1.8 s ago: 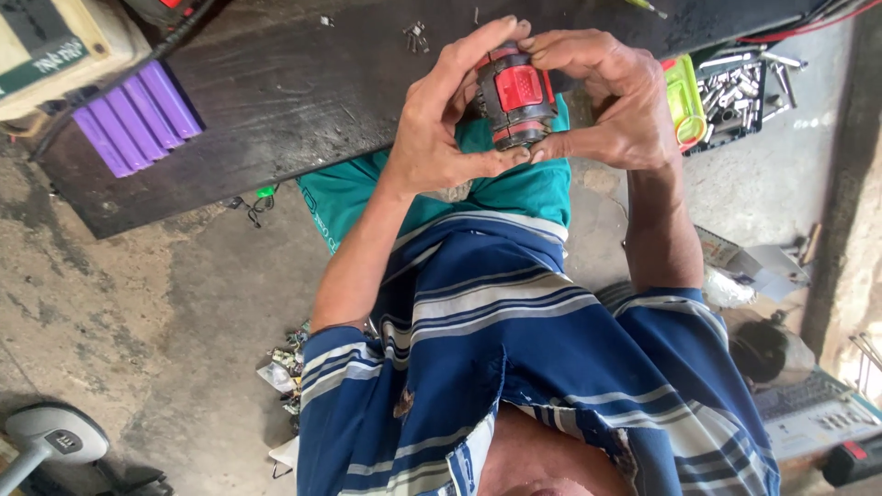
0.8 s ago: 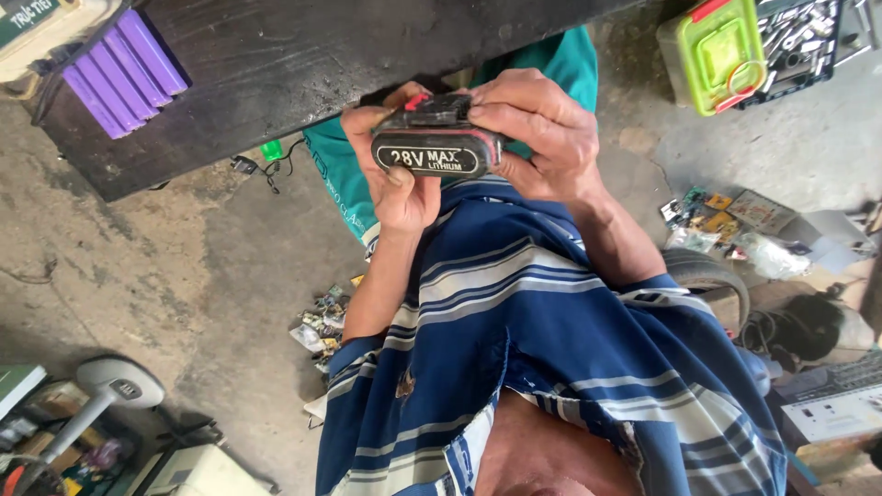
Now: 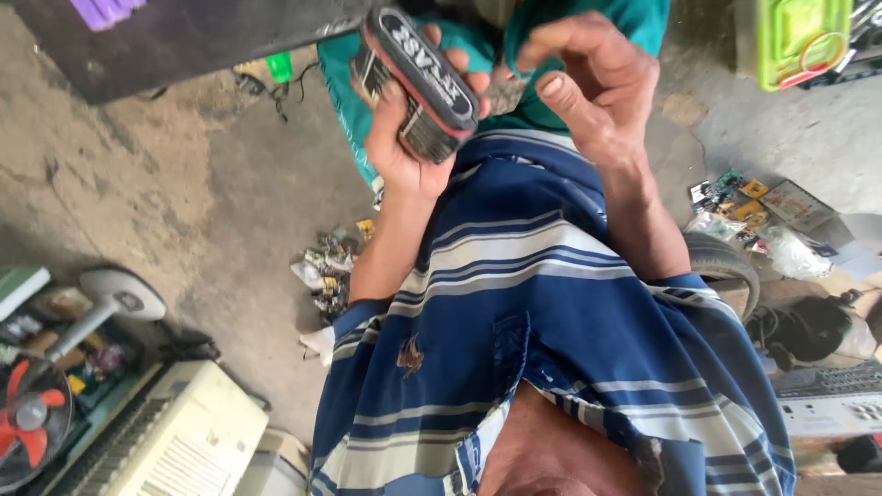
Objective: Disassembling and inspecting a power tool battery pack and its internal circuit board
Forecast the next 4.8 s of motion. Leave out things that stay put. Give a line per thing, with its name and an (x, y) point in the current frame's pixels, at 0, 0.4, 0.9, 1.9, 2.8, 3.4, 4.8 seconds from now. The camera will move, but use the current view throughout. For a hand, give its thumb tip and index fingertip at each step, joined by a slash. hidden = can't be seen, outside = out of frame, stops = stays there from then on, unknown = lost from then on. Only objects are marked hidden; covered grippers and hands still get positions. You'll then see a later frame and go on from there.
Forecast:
black and red 28V battery pack: (416, 85) (394, 88) (406, 135) (379, 101) (417, 106) (421, 106) (433, 110)
left hand: (395, 92)/(432, 34) (367, 90)/(398, 36) (426, 150)/(387, 87) (413, 116)/(360, 51) (461, 107)/(403, 62) (469, 113)/(414, 65) (469, 113)/(422, 68)
right hand: (527, 89)/(527, 52) (445, 149)/(465, 79) (447, 163)/(449, 103) outside (430, 85)/(443, 72) (444, 80)/(449, 71) (437, 63)/(474, 90)

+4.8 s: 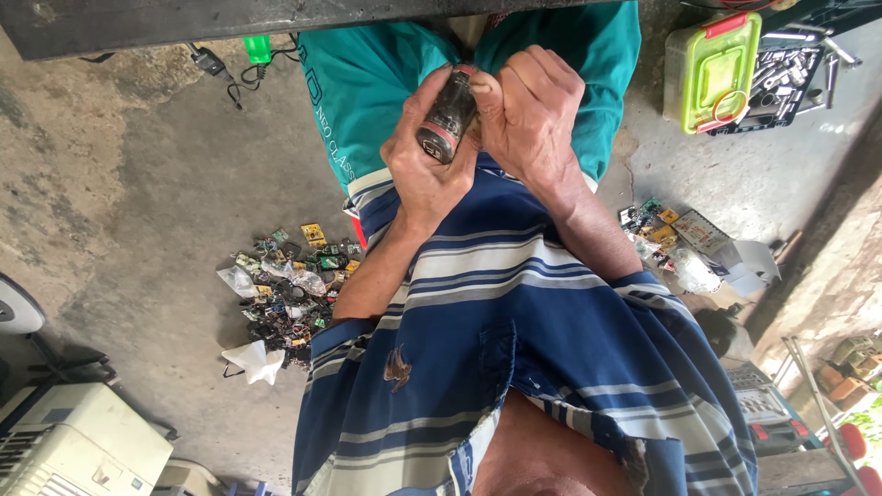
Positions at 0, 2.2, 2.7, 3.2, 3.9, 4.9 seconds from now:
black and red 28V battery pack: (448, 116) (431, 104) (436, 106) (436, 97) (439, 94) (446, 94)
left hand: (481, 124)/(446, 72) (473, 123)/(431, 65) (476, 124)/(436, 67) (478, 118)/(436, 59) stops

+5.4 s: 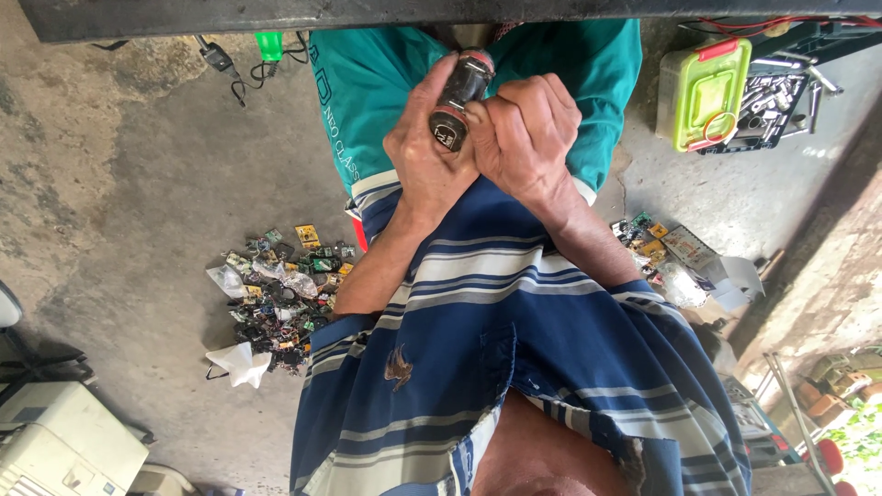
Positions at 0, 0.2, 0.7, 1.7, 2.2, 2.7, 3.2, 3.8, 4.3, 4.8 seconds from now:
black and red 28V battery pack: (460, 101) (464, 97) (458, 98) (438, 101) (445, 112) (428, 101) (427, 99) (426, 99) (437, 104) (434, 105)
left hand: (479, 109)/(449, 62) (488, 112)/(453, 61) (478, 112)/(445, 59) (468, 119)/(436, 65) (468, 121)/(461, 99) (444, 104)/(434, 93) (447, 98)/(434, 90) (459, 103)/(418, 63) (475, 113)/(427, 68) (470, 110)/(422, 69)
right hand: (469, 96)/(483, 106) (476, 98)/(492, 115) (474, 106)/(474, 97) outside outside (492, 148)/(494, 141) (475, 136)/(483, 128) (471, 131)/(480, 119) (484, 130)/(483, 126) (482, 136)/(489, 124)

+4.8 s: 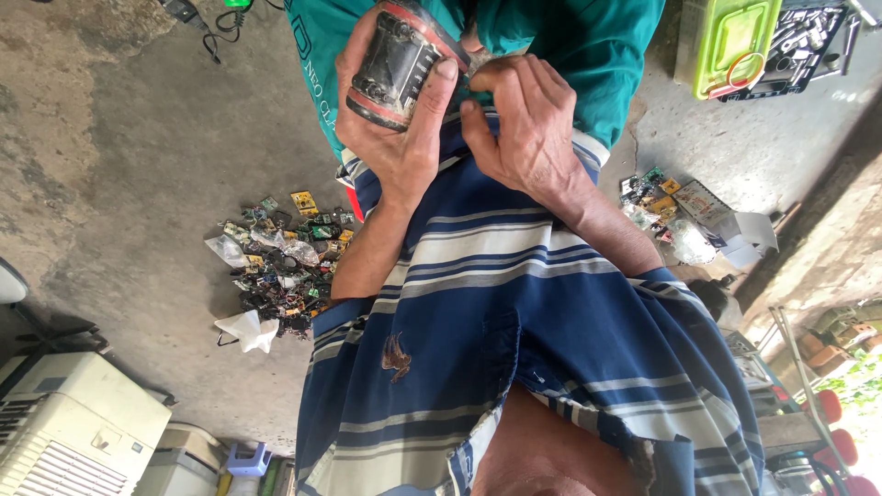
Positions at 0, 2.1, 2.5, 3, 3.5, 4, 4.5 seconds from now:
black and red 28V battery pack: (405, 66) (361, 49) (350, 56) (360, 56) (382, 54) (373, 57) (375, 68)
left hand: (450, 70)/(386, 20) (393, 64)/(366, 38) (388, 48)/(361, 24) (402, 46)/outside (425, 55)/(341, 4) (410, 54)/(328, 3) (406, 63)/(327, 21)
right hand: (469, 99)/(476, 85) outside (463, 92)/(479, 88) (436, 108)/(459, 114) (445, 121)/(456, 116) (435, 111)/(442, 108) (440, 114)/(442, 104)

